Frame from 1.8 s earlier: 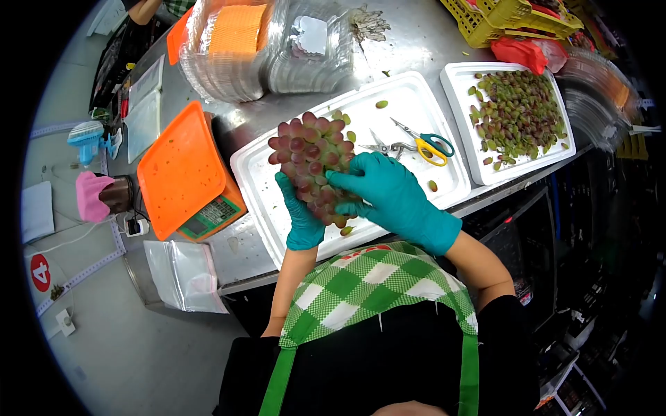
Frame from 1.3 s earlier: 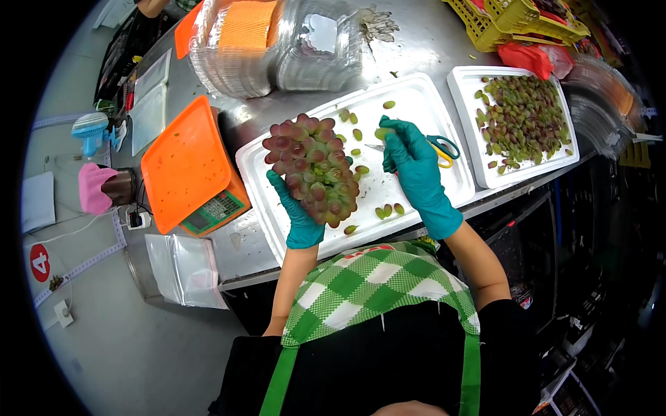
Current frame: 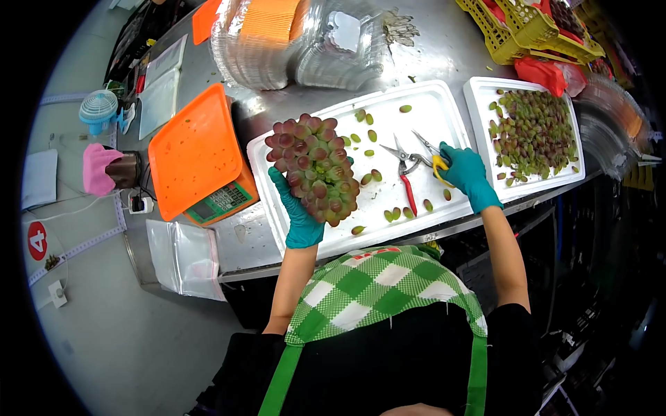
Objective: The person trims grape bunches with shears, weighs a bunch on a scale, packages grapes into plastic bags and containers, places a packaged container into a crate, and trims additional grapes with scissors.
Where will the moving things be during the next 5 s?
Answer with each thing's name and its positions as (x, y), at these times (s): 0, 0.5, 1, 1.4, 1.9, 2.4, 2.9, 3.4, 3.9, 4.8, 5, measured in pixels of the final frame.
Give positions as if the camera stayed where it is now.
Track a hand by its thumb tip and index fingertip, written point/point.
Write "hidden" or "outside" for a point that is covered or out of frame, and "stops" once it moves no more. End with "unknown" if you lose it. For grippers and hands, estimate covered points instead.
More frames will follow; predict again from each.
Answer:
yellow and teal handled scissors: (436, 155) (403, 177) (385, 184) (384, 185) (384, 186) (391, 189) (376, 160) (389, 174) (400, 193) stops
left hand: (268, 171)/(308, 139) (274, 162)/(308, 135) (279, 167)/(307, 135) (284, 166)/(310, 137) (285, 166)/(311, 140) (281, 167)/(309, 138) (280, 182)/(302, 144) (271, 181)/(296, 144) (260, 187)/(292, 148) (271, 184)/(297, 149) (271, 185)/(299, 148)
right hand: (440, 164)/(445, 149) (437, 176)/(395, 142) (407, 181)/(404, 170) (401, 200)/(396, 190) (411, 199)/(405, 189) (405, 201)/(396, 179) (361, 181)/(365, 146) (376, 189)/(378, 147) (414, 198)/(393, 160) (405, 199)/(393, 179) (412, 196)/(401, 178)

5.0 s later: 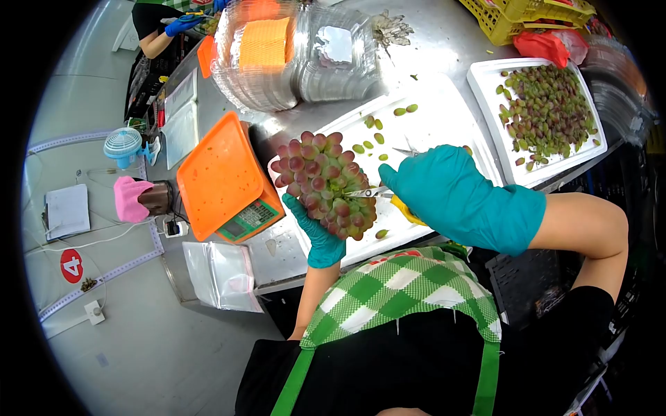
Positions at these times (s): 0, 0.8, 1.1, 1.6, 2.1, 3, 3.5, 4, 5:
yellow and teal handled scissors: (384, 193) (377, 194) (375, 194) (375, 191) (399, 200) (390, 205) (385, 204) (383, 203) (354, 169)
right hand: (413, 193)/(399, 176) (413, 184)/(405, 171) (409, 185)/(397, 169) (408, 185)/(389, 166) (412, 222)/(408, 189) (395, 231)/(408, 208) (388, 230)/(393, 198) (399, 221)/(387, 191) (355, 186)/(361, 160)

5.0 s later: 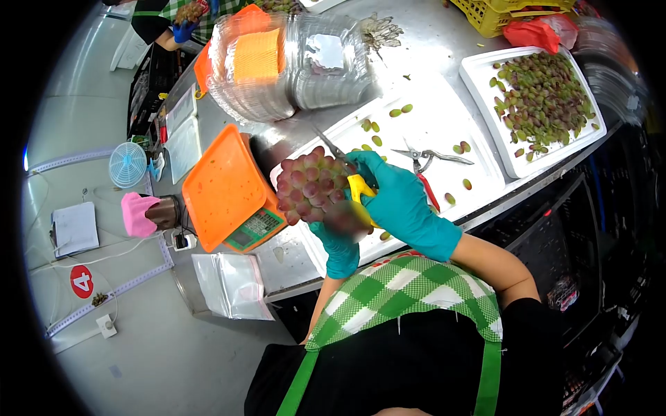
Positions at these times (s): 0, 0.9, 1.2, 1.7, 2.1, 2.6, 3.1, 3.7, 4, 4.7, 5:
bunch of red-green grapes: hidden (311, 196) (316, 193) (325, 193) (330, 196) (334, 196) (346, 203) (341, 196) (331, 195) (343, 198) (343, 197)
yellow and teal handled scissors: (350, 172) (363, 190) (363, 186) (352, 182) (354, 182) (366, 186) (336, 190) (343, 165) (354, 164) (363, 139) (366, 135)
right hand: (351, 188)/(355, 162) (386, 196)/(360, 162) (392, 182)/(362, 156) (383, 176)/(352, 152) (380, 177)/(352, 155) (395, 179)/(378, 161) (354, 187)/(325, 169) (366, 162)/(343, 138) (387, 142)/(365, 128) (367, 162)/(352, 151) (368, 165)/(355, 154)

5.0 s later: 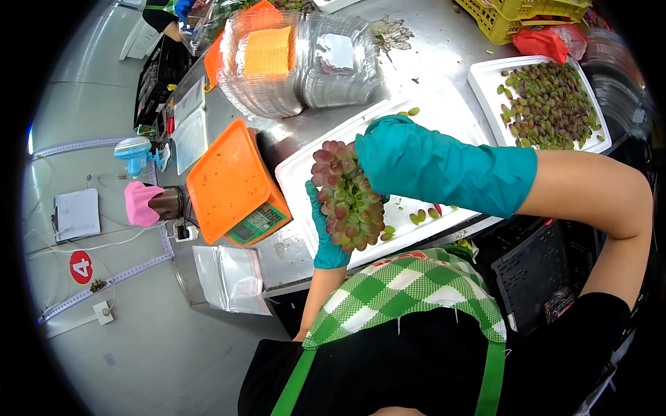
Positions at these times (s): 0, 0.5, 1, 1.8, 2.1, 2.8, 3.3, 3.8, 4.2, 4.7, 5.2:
bunch of red-green grapes: (347, 196) (349, 194) (350, 195) (336, 194) (322, 193) (327, 197) (311, 199) (325, 194) (323, 192) (346, 184) (347, 183)
yellow and teal handled scissors: (373, 135) (371, 128) (369, 130) (381, 179) (398, 203) (379, 194) (461, 182) (404, 188) (402, 208) (364, 233) (363, 233)
left hand: (311, 185)/(339, 163) (313, 184)/(341, 164) (314, 184)/(342, 165) (294, 195)/(322, 165) (281, 205)/(304, 170) (284, 209)/(306, 171) (269, 208)/(291, 169) (281, 201)/(310, 165) (283, 199)/(311, 163) (312, 184)/(343, 159) (313, 179)/(347, 155)
right hand: (373, 165)/(361, 154) (376, 167)/(367, 158) (383, 169)/(376, 159) (403, 176)/(406, 164) (421, 206)/(422, 194) (413, 185)/(385, 164) (466, 180)/(463, 165) (410, 205)/(395, 165) (413, 220)/(389, 182) (385, 222)/(348, 208) (386, 223)/(345, 208)

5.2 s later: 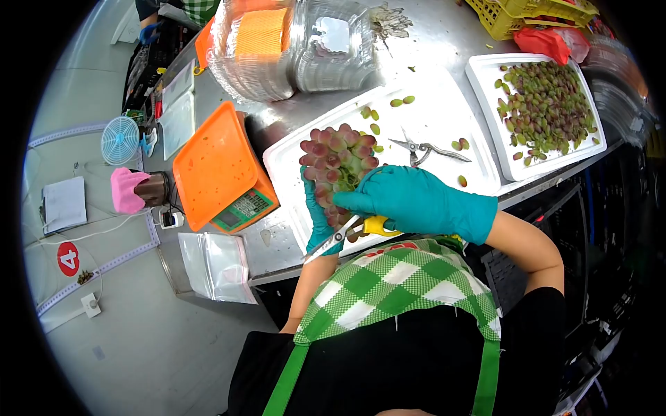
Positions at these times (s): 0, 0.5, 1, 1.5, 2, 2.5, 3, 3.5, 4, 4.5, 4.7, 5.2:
bunch of red-green grapes: (338, 170) (333, 169) (335, 167) (325, 158) (315, 155) (283, 168) (284, 172) stops
yellow and teal handled scissors: (355, 223) (345, 213) (343, 210) (348, 180) (367, 160) (375, 189) (364, 193) (362, 199) (364, 199) (368, 203) (368, 203) (377, 205)
left hand: (302, 165)/(339, 140) (302, 164)/(331, 139) (309, 165)/(334, 141) (291, 164)/(318, 133) (276, 162)/(297, 130) (246, 175)/(265, 134) (244, 178)/(266, 137) (252, 176)/(275, 136) (244, 177)/(264, 136) (252, 179)/(279, 136) (247, 177)/(265, 136) (244, 175)/(267, 134)
right hand: (379, 213)/(336, 196) (365, 207)/(328, 184) (369, 206)/(333, 180) (369, 195)/(347, 160) (382, 181)/(364, 142) (401, 200)/(367, 160) (405, 198)/(376, 164) (402, 202)/(367, 168) (399, 201)/(380, 172) (400, 219)/(372, 179) (397, 223)/(370, 182) (398, 224)/(373, 185)

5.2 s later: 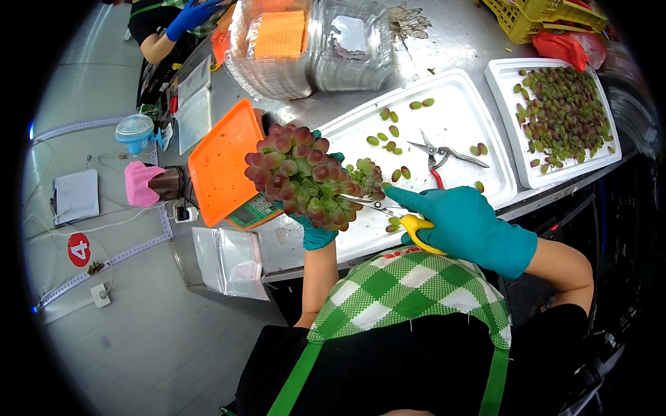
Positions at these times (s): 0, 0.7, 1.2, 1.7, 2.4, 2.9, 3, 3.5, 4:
bunch of red-green grapes: (303, 177) (310, 179) (296, 180) (306, 173) (340, 164) (321, 174) (315, 174) (323, 174) (326, 173)
yellow and teal handled scissors: (395, 211) (396, 215) (441, 200) (387, 220) (347, 223) (383, 190) (388, 199) (364, 191) (364, 192)
left hand: (263, 177)/(286, 135) (272, 177)/(303, 136) (258, 179)/(277, 140) (276, 176)/(302, 140) (324, 175)/(350, 151) (295, 176)/(318, 144) (286, 177)/(307, 143) (294, 182)/(316, 148) (293, 176)/(314, 142)
right hand: (416, 230)/(392, 190) (403, 243)/(403, 208) (455, 214)/(442, 184) (402, 226)/(374, 193) (368, 210)/(342, 197) (409, 192)/(373, 150) (423, 198)/(382, 163) (395, 192)/(374, 162) (391, 196)/(372, 163)

